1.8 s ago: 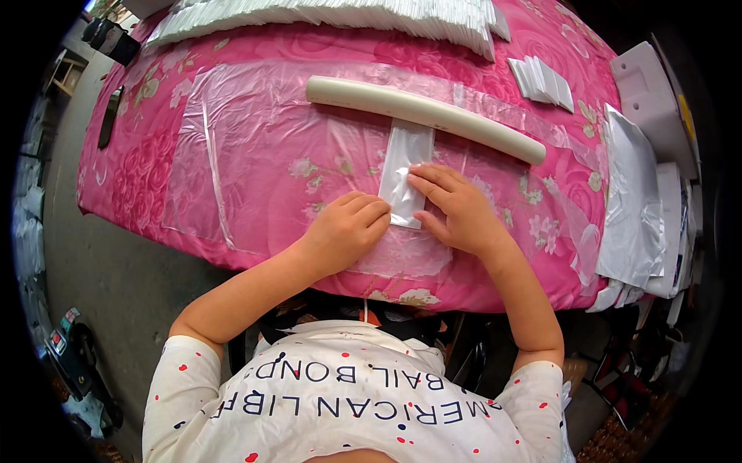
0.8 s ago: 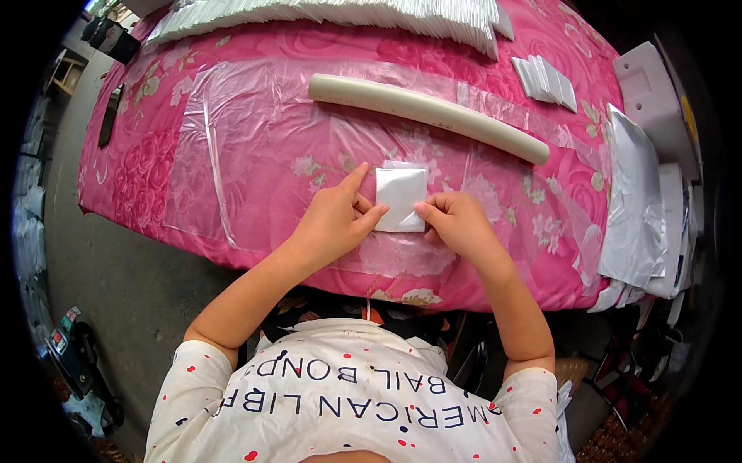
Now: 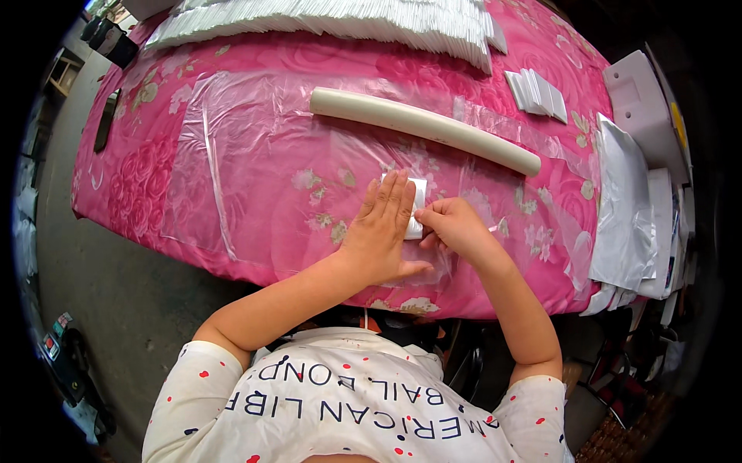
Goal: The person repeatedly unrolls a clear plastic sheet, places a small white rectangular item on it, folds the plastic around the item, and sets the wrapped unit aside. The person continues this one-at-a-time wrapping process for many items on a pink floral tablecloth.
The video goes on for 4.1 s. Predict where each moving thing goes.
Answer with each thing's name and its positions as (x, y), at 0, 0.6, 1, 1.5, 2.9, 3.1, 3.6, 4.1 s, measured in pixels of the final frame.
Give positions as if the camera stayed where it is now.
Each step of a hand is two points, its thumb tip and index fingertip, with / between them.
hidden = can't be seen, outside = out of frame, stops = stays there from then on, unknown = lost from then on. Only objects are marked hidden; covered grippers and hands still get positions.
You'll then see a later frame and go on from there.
white plastic pipe: (428, 124) (428, 124) (428, 124) (428, 124) (416, 220) (403, 218) (415, 230) (426, 238)
folded white plastic bag: (410, 208) (392, 206) (306, 277) (438, 157) hidden hidden hidden hidden
clear plastic bag: (315, 174) (315, 174) (315, 174) (315, 174) (315, 174) (315, 174) (353, 174) (332, 183)
left hand: (428, 267)/(407, 183) (370, 270)/(351, 207) (301, 296)/(312, 296) (306, 252)/(309, 212) (278, 168)/(262, 115) (386, 253)/(394, 186) (409, 271)/(418, 205) (347, 204)/(354, 203)
right hand: (415, 212)/(416, 228) (379, 215)/(386, 169) (295, 306)/(292, 251) (462, 158)/(464, 152) (403, 278)/(433, 232) (422, 250)/(449, 208) (565, 249)/(571, 242) (379, 311)/(384, 286)

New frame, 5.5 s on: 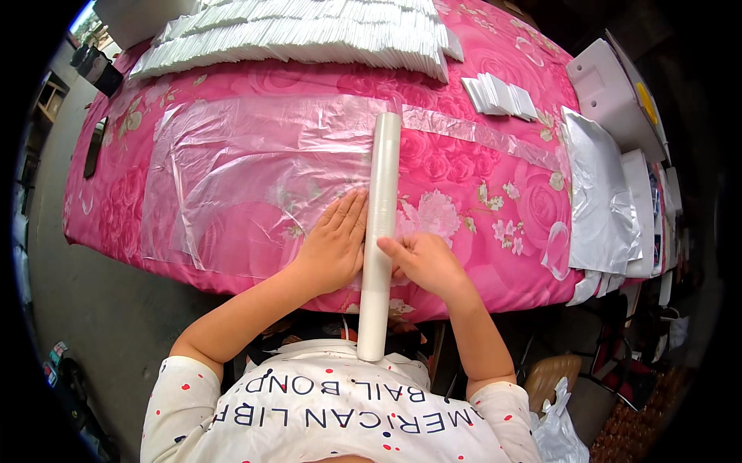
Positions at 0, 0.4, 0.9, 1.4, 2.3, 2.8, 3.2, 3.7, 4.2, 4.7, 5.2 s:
white plastic pipe: (380, 235) (380, 232) (380, 232) (380, 232) (257, 221) (295, 229) (316, 238) (271, 190) (260, 167) (305, 186) (321, 224)
clear plastic bag: (269, 185) (272, 186) (266, 187) (261, 184) (211, 188) (254, 187) (297, 190) (278, 178) (284, 129) (325, 145) (336, 202)
left hand: (364, 242)/(367, 203) (364, 243)/(367, 204) (364, 245)/(368, 205) (367, 242)/(367, 198) (187, 267)/(189, 238) (275, 342)/(260, 288) (268, 337)/(248, 292) (239, 289)/(204, 246) (231, 265)/(258, 250) (281, 301)/(316, 288) (282, 267)/(309, 291)
right hand: (379, 238)/(388, 262) (407, 118)/(388, 131) (462, 47)/(446, 31) (231, 208)/(233, 164) (244, 264)/(224, 221) (283, 269)/(277, 226) (288, 268)/(283, 219) (256, 244)/(242, 197) (227, 138)/(276, 103) (278, 169)/(288, 153) (319, 179)/(323, 171)

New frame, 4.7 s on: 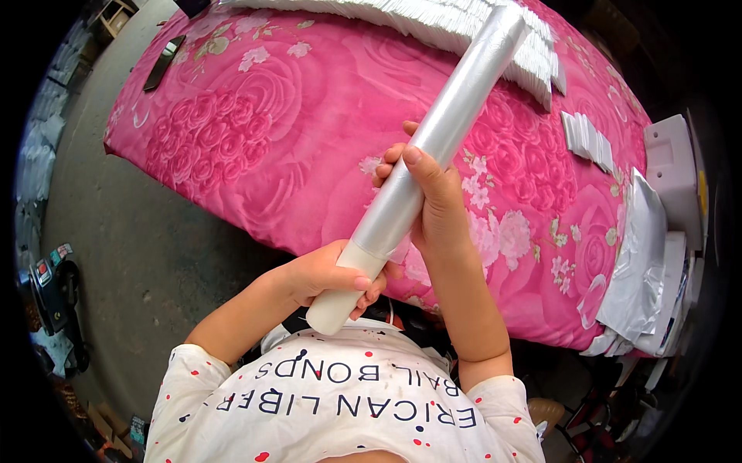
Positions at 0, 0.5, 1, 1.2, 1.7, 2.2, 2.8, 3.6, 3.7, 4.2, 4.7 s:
white plastic pipe: (417, 169) (404, 208) (374, 252) (372, 253) (359, 272) (390, 271) (455, 213) (537, 194) (497, 223) (474, 161) (484, 147)
clear plastic bag: (436, 133) (428, 190) (404, 230) (402, 234) (454, 220) (479, 220) (481, 206) (465, 218) (460, 222) (452, 222) (455, 228)
left hand: (370, 280)/(393, 273) (358, 241)/(369, 269) (340, 303)/(344, 299) (337, 303)/(343, 304) (305, 324)/(314, 315) (334, 267)/(347, 245) (408, 320)/(443, 266) (405, 316)/(448, 274) (406, 311)/(444, 281) (411, 309)/(443, 294) (398, 314)/(425, 300)
right hand: (410, 144)/(408, 129) (427, 165)/(423, 157) (489, 163)/(483, 162) (475, 173)/(472, 177) (535, 174)/(531, 179) (551, 171)/(546, 174) (531, 152)/(526, 152) (552, 241)/(564, 211) (526, 265)/(535, 232) (508, 190)/(507, 157) (461, 279)/(446, 252)

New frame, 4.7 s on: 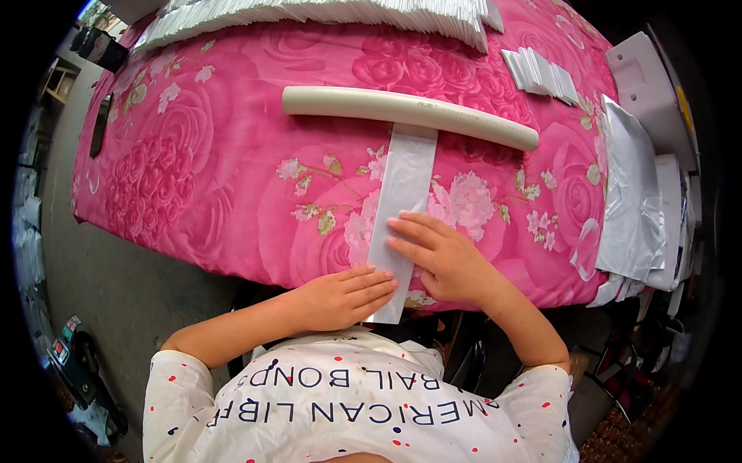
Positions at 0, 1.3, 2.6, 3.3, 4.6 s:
clear plastic bag: (402, 208) (409, 177) (404, 233) (403, 244) (416, 211)
left hand: (365, 312)/(389, 292) (404, 281)/(395, 211) (375, 302)/(391, 282) (368, 281)/(391, 262) (418, 246)/(424, 190)
right hand: (423, 262)/(395, 238) (419, 205)/(421, 214) (422, 260)/(416, 246) (421, 279)/(415, 265) (424, 218)/(426, 239)

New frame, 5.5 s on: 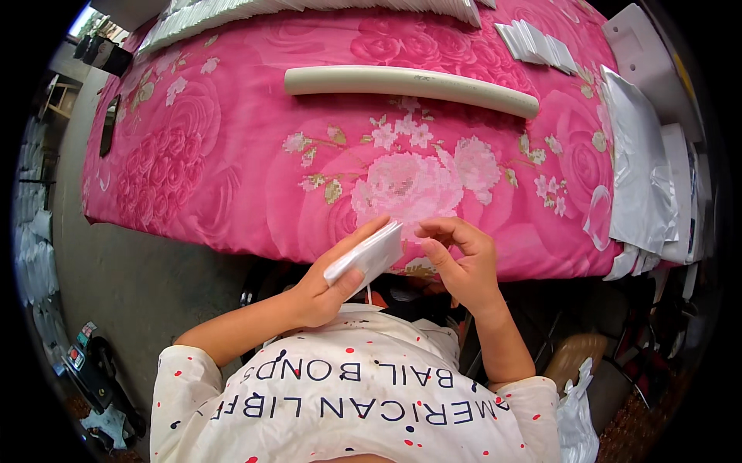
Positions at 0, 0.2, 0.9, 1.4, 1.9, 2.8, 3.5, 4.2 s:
clear plastic bag: (366, 255) (367, 246) (391, 185) (385, 195) (384, 191) (383, 191) (384, 193) (384, 204)
left hand: (365, 277)/(383, 228) (342, 251)/(379, 221) (368, 177)/(414, 181) (351, 191)/(347, 154) (392, 261)/(403, 238) (399, 240)/(404, 232) (393, 209)/(399, 198) (370, 277)/(382, 255)
right hand: (425, 241)/(428, 220) (406, 249)/(402, 221) (423, 218)/(414, 195) (436, 254)/(427, 234) (421, 266)/(420, 249) (414, 248)/(416, 235) (412, 254)/(418, 239) (410, 283)/(399, 254)

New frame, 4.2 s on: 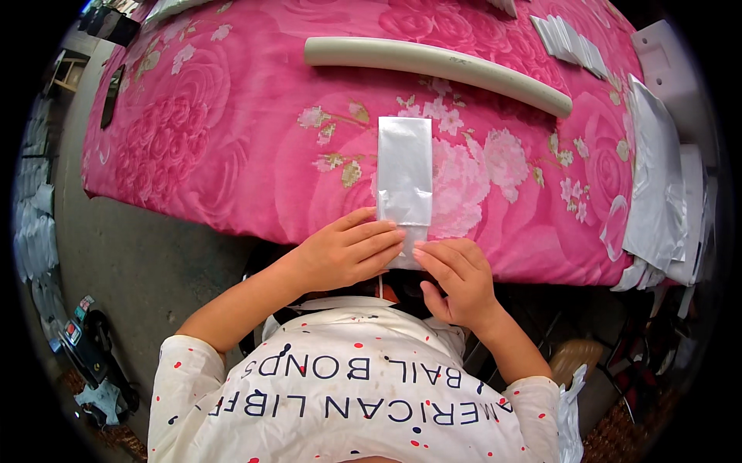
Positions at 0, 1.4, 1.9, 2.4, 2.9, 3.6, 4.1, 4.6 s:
clear plastic bag: (405, 191) (432, 207) (432, 219) (442, 189) (446, 182) (447, 184) (337, 245) (539, 86)
left hand: (382, 267)/(397, 246) (393, 276)/(413, 261) (397, 253)/(421, 234) (416, 211)/(411, 158) (451, 229)/(456, 157) (450, 235)/(438, 146) (320, 257)/(332, 258) (430, 156)/(440, 116)
right hand: (425, 278)/(418, 247) (451, 255)/(434, 229) (449, 252)/(440, 232) (458, 208)/(456, 213) (456, 194)/(456, 208) (463, 208)/(472, 192) (321, 249)/(323, 202) (559, 99)/(557, 94)

